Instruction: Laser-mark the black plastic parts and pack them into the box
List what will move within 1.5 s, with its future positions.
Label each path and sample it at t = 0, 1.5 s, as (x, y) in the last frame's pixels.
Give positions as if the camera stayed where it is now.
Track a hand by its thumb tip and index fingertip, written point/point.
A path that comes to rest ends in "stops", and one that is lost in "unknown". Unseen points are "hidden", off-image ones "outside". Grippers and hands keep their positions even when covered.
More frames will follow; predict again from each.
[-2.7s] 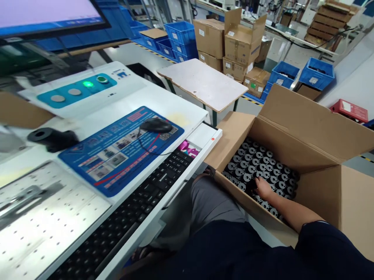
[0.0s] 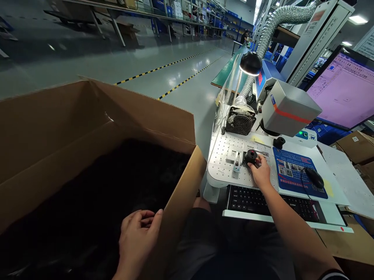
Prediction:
right hand: (250, 163)/(256, 155) (269, 208)/(268, 195)

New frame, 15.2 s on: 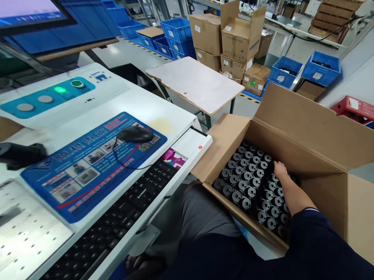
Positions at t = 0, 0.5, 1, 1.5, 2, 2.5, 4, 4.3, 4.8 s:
right hand: (274, 170)/(274, 162) (275, 168)/(277, 158) (229, 191)/(225, 174) unknown

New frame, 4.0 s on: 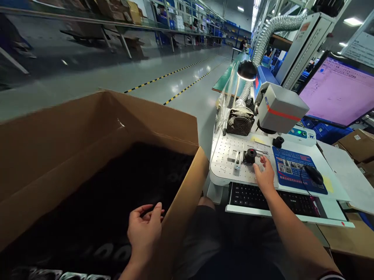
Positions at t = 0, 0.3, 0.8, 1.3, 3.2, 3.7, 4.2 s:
black plastic flanged part: (250, 156) (250, 156) (250, 156) (250, 156) outside hidden hidden
black plastic flanged part: (148, 208) (152, 207) (153, 205) (150, 208) hidden hidden (267, 249)
right hand: (255, 165)/(261, 157) (263, 199)/(263, 188) (264, 213)/(259, 198) (259, 172)/(260, 164) outside unknown

